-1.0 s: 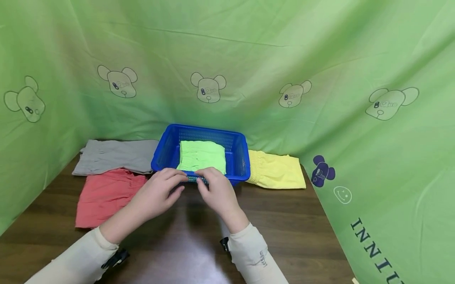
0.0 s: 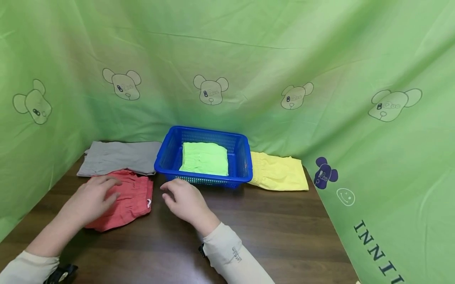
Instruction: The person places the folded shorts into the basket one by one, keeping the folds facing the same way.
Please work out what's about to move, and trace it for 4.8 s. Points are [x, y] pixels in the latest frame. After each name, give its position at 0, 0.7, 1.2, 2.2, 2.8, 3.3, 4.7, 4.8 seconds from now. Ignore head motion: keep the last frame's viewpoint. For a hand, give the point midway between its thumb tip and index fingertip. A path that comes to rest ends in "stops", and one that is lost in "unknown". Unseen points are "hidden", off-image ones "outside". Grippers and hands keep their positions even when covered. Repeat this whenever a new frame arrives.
coral red folded shorts: [121, 200] [116, 199] [117, 200] [126, 206] [137, 207] [144, 209] [167, 211] [169, 211]
left hand: [123, 190] [110, 200] [111, 202] [122, 207] [131, 211] [136, 212] [155, 217] [157, 217]
right hand: [165, 193] [139, 203] [134, 211] [141, 222] [149, 226] [156, 226] [178, 231] [180, 231]

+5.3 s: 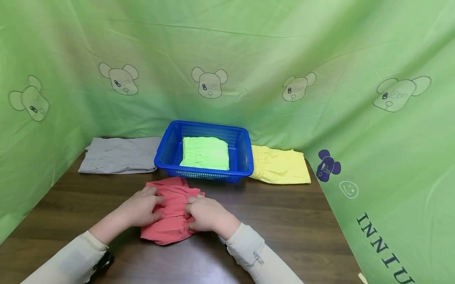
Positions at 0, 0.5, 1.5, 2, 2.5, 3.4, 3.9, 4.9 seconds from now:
coral red folded shorts: [173, 210] [179, 212] [189, 216] [192, 214] [194, 216] [190, 216] [194, 219] [199, 219]
left hand: [167, 214] [171, 218] [179, 227] [182, 228] [189, 209] [192, 210] [191, 214] [190, 217]
right hand: [193, 225] [200, 225] [212, 213] [213, 204] [213, 205] [210, 230] [216, 222] [216, 213]

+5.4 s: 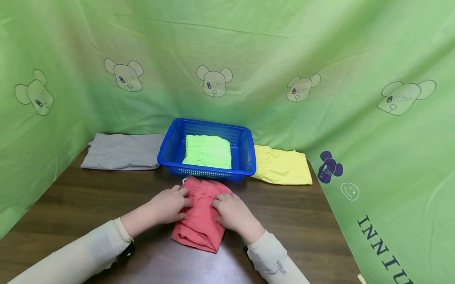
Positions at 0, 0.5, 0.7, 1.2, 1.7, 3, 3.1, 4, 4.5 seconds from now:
coral red folded shorts: [202, 215] [203, 211] [203, 210] [205, 210] [206, 209] [213, 212] stops
left hand: [193, 214] [194, 203] [190, 196] [182, 190] [184, 189] [194, 198] [195, 197] [198, 198] [198, 192]
right hand: [218, 213] [219, 207] [220, 207] [232, 198] [237, 199] stops

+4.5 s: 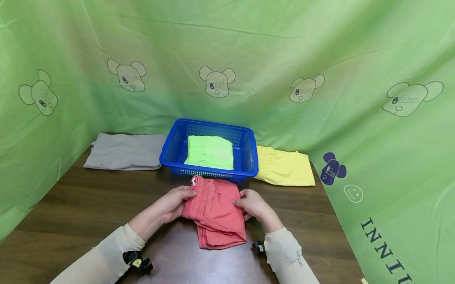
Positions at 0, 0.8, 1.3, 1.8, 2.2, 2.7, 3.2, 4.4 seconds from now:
coral red folded shorts: [215, 211] [214, 212] [214, 212] [214, 211] [214, 210] [214, 209] [211, 206] [213, 196]
left hand: [200, 193] [199, 194] [193, 191] [200, 193] [203, 195] [200, 193] [203, 194] [199, 184]
right hand: [239, 203] [237, 203] [236, 202] [236, 201] [235, 199] [233, 197] [230, 193] [237, 184]

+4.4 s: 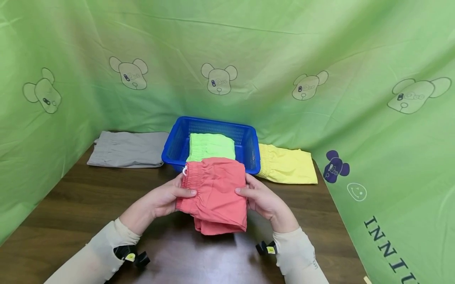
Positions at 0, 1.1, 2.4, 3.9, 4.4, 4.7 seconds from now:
coral red folded shorts: [215, 194] [214, 166] [214, 139] [213, 141] stops
left hand: [201, 182] [196, 156] [198, 128] [201, 130] [200, 134] [200, 136]
right hand: [239, 182] [240, 161] [238, 136] [232, 143] stops

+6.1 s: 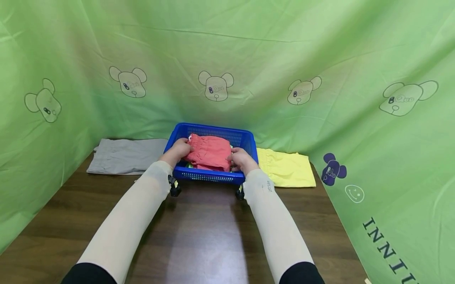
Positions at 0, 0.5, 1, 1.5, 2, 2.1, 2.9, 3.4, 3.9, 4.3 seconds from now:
left hand: [195, 145] [194, 146] [192, 151] [191, 151] [191, 154] [191, 153] [198, 162] [204, 173] [202, 188] [195, 196]
right hand: [232, 155] [233, 157] [233, 158] [234, 158] [234, 156] [235, 155] [230, 160] [233, 165] [234, 169] [227, 176]

